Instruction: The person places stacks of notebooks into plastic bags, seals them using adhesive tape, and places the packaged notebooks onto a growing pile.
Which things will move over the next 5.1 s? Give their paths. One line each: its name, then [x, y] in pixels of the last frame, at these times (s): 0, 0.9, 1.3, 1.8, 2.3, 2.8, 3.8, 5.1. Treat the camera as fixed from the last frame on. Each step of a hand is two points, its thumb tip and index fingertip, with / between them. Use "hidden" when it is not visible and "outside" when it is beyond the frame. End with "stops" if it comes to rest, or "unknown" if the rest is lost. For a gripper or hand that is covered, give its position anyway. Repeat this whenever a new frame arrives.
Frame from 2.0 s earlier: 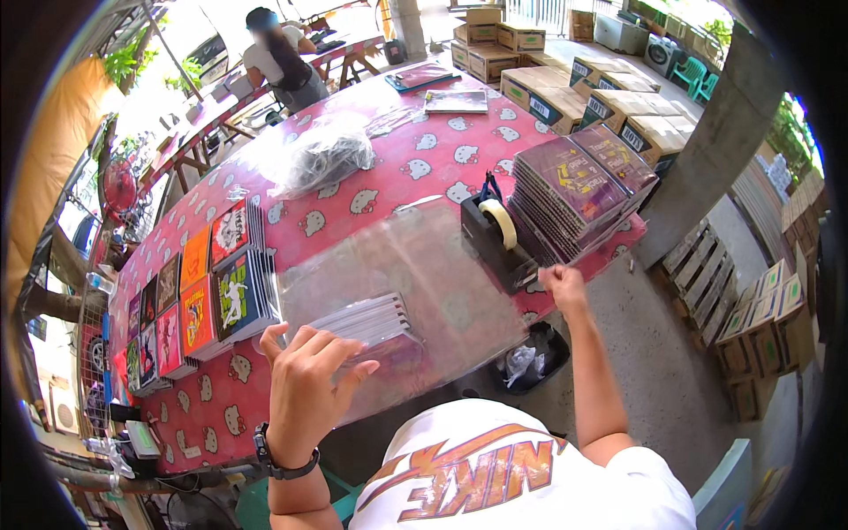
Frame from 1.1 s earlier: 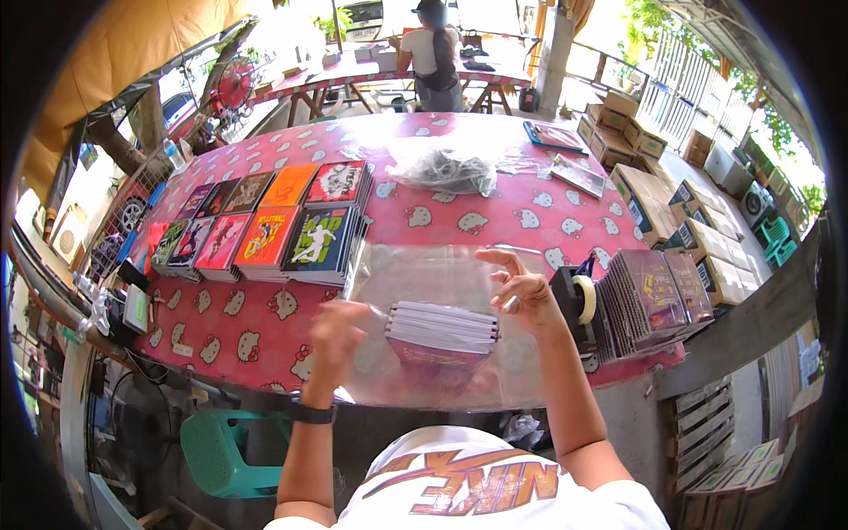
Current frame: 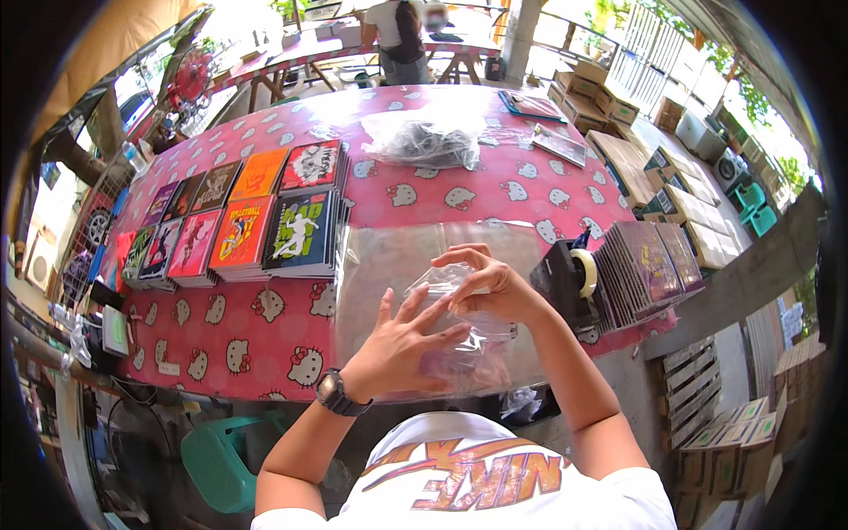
plastic-wrapped notebook bundle: [450, 338] [464, 335] [457, 327] [459, 331] [455, 336] [452, 351] [452, 339] [449, 310]
left hand: [443, 385]/[465, 332] [460, 337]/[461, 318] [445, 291]/[446, 276] [473, 274]/[466, 258] [460, 286]/[454, 282] [438, 334]/[445, 319] [453, 293]/[447, 284] [441, 358]/[405, 326]
right hand: [458, 316]/[453, 309] [494, 258]/[493, 248] [483, 291]/[487, 267] [482, 284]/[486, 274] [464, 241]/[467, 228] [471, 345]/[461, 323] [463, 289]/[475, 287] [451, 340]/[462, 332]

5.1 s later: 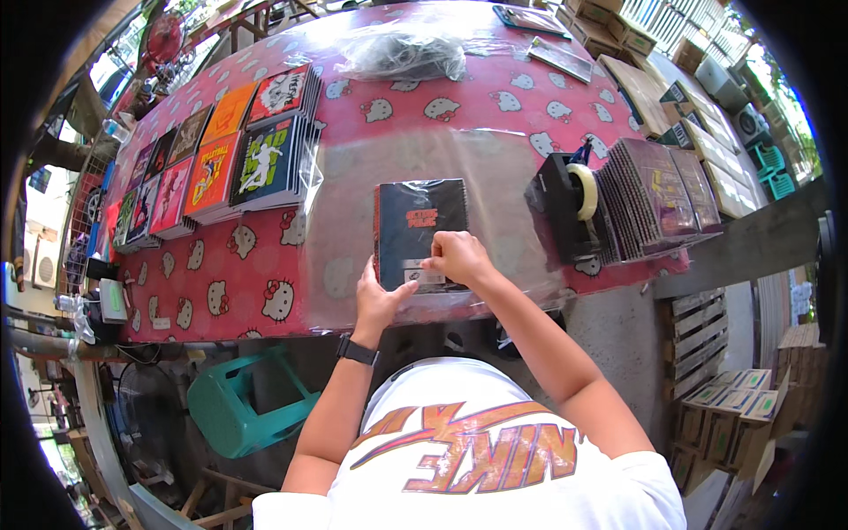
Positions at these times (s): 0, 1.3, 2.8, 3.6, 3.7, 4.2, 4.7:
plastic-wrapped notebook bundle: [423, 232] [428, 231] [703, 185] [701, 177] [697, 178] [693, 184] [693, 184]
left hand: [416, 285]/[378, 251] [423, 283]/[380, 254] [457, 276]/[445, 231] [481, 299]/[480, 255] [469, 303]/[467, 258] [438, 296]/[426, 261] [306, 306]/[298, 293]
right hand: [428, 266]/[441, 255] [427, 283]/[447, 262] [689, 205]/[705, 187] [682, 204]/[699, 179] [682, 205]/[697, 186] [658, 218]/[659, 209] [361, 210]/[346, 185]

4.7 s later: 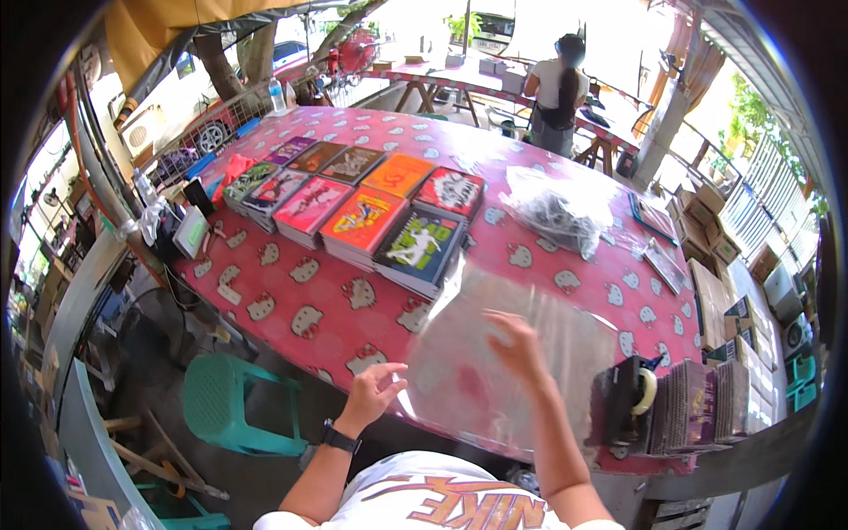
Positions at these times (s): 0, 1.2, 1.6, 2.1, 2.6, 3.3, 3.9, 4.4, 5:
navy and green badminton notebook: [419, 244] [313, 304] [316, 303] hidden hidden hidden hidden hidden hidden
red and white basketball notebook: [450, 189] [442, 191] [450, 197] [299, 300] [295, 302] [287, 282] [277, 285] [270, 271] hidden
red-orange volleyball notebook: [362, 219] [362, 219] [362, 219] [362, 219] [256, 276] [255, 270] [255, 246] [245, 241] hidden
light orange notebook: [398, 175] [398, 175] [398, 175] [398, 175] [398, 175] [305, 187] [257, 263] [245, 260] hidden
pink tennis notebook: [311, 204] [311, 204] [311, 204] [311, 204] [311, 204] [311, 204] [246, 291] [237, 283] [216, 285]
black jiu-jitsu notebook: [352, 163] [352, 163] [352, 163] [352, 163] [352, 163] [352, 163] [352, 163] [333, 155] [217, 284]
white and navy sports notebook: [274, 189] [274, 189] [274, 189] [274, 189] [274, 189] [274, 189] [274, 189] [274, 189] [230, 238]
left hand: [406, 383]/[403, 369] [297, 300]/[305, 299] [296, 296]/[307, 298] [288, 301]/[294, 298] [255, 277]/[272, 284] [242, 268]/[259, 274] [243, 278]/[250, 281] [232, 272]/[238, 277] [215, 252]/[233, 258]
right hand: [496, 337]/[496, 312] [451, 215]/[454, 208] [453, 219]/[461, 216] [331, 268]/[344, 240] [285, 277]/[285, 268] [303, 214]/[309, 213] [294, 255]/[297, 251] [333, 173]/[337, 174] [241, 250]/[242, 244]

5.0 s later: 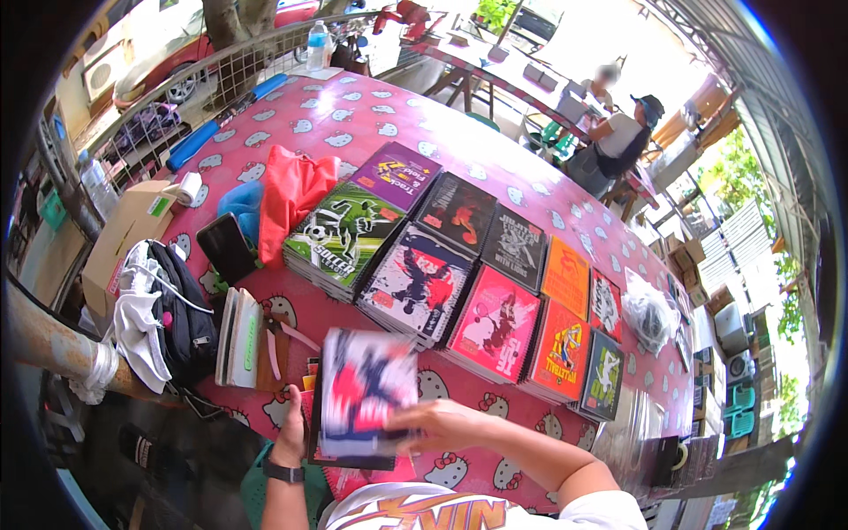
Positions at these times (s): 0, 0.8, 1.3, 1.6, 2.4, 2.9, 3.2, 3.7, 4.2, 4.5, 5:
stack of assorted spiral notebooks: hidden hidden hidden hidden [381, 429] [426, 428] [420, 439] [539, 484] [665, 476] [646, 471] [633, 465]
black jiu-jitsu notebook: [347, 457] hidden hidden [354, 367] hidden hidden hidden hidden hidden hidden hidden
white and navy sports notebook: [367, 391] [369, 476] hidden hidden hidden hidden hidden hidden hidden hidden hidden
black and red sports notebook: [457, 212] [362, 412] [358, 469] hidden hidden hidden hidden hidden hidden hidden hidden
green soccer notebook: [344, 235] [344, 235] [330, 387] [345, 432] hidden hidden hidden hidden hidden hidden hidden
purple track and field notebook: [396, 175] [396, 175] [396, 175] [399, 171] [378, 443] hidden hidden hidden hidden hidden hidden
left hand: [306, 390]/[335, 390] [316, 406]/[326, 399] [275, 396]/[309, 396] [313, 421]/[317, 404] [356, 446]/[336, 397] [392, 450]/[378, 390] [389, 447]/[370, 394] [512, 482]/[508, 452] [649, 476]/[639, 454] [622, 482]/[629, 452] [613, 483]/[613, 458]
right hand: [406, 416]/[395, 400] [403, 364]/[395, 342] [381, 377]/[364, 365] [389, 198]/[397, 185] [410, 434]/[424, 389] [441, 457]/[467, 399] [436, 465]/[459, 407] [545, 482]/[535, 460] [659, 484]/[661, 459] [634, 480]/[647, 453] [615, 481]/[622, 459]

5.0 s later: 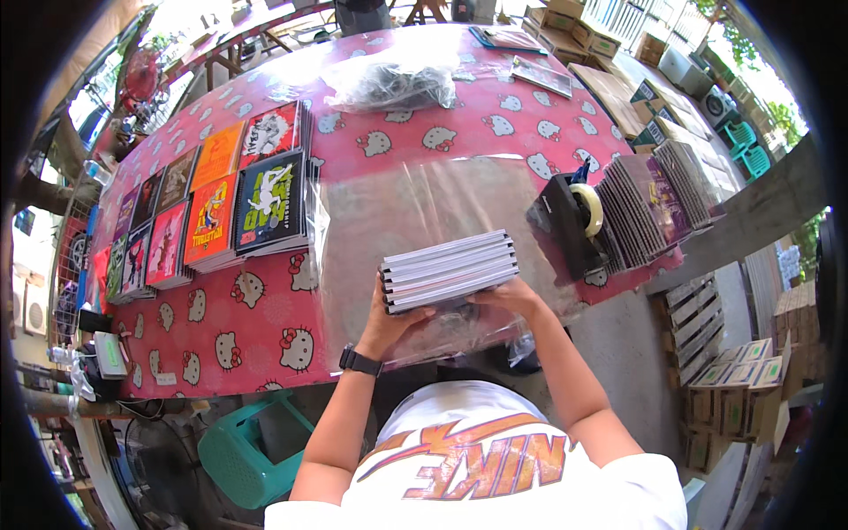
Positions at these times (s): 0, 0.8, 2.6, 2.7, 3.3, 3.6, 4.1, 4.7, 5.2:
stack of assorted spiral notebooks: [448, 272] [437, 250] [425, 251] stops
clear plastic wrapping sheet: [431, 225] [431, 225] [490, 247] [491, 247] [477, 248] [439, 259] [455, 261] [433, 264] [423, 268]
left hand: [433, 314]/[409, 277] [416, 240]/[412, 251] [478, 236]/[466, 235] [476, 234]/[465, 234] [452, 254]/[428, 236] [424, 247]/[415, 241] [432, 230]/[427, 241] [408, 261]/[364, 233] [409, 259]/[354, 247]
right hand: [472, 305]/[472, 265] [454, 241]/[468, 239] [471, 266]/[487, 266] [470, 266]/[486, 265] [510, 256]/[530, 228] [473, 340]/[469, 331] [541, 279]/[553, 285] [486, 190]/[504, 178] [485, 237]/[490, 226]

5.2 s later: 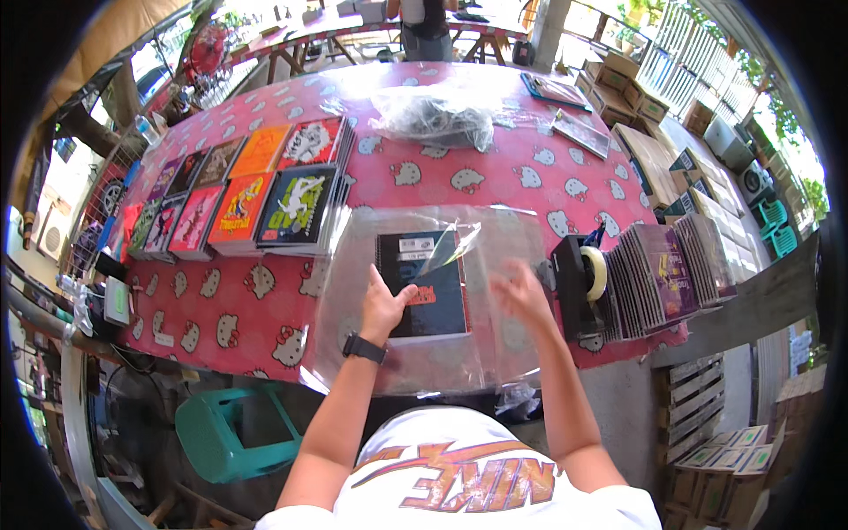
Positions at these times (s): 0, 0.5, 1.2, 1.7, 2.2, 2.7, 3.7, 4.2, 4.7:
clear plastic wrapping sheet: [424, 298] [404, 296] [406, 297] [398, 302] [386, 300] [405, 297] [406, 302] [398, 299] [413, 297]
left hand: [415, 287]/[368, 264] [413, 291]/[366, 270] [409, 289]/[372, 271] [407, 291]/[372, 275] [322, 291]/[317, 297] [401, 281]/[385, 285] [408, 262]/[409, 246] [424, 365]/[431, 351] [393, 303]/[384, 262]
right hand: [489, 282]/[499, 272] [456, 219]/[469, 200] [446, 301]/[457, 293] [437, 301]/[458, 269] [433, 301]/[440, 267] [413, 272]/[417, 281] [427, 271]/[430, 278] [423, 275]/[423, 281] [432, 313]/[434, 255]

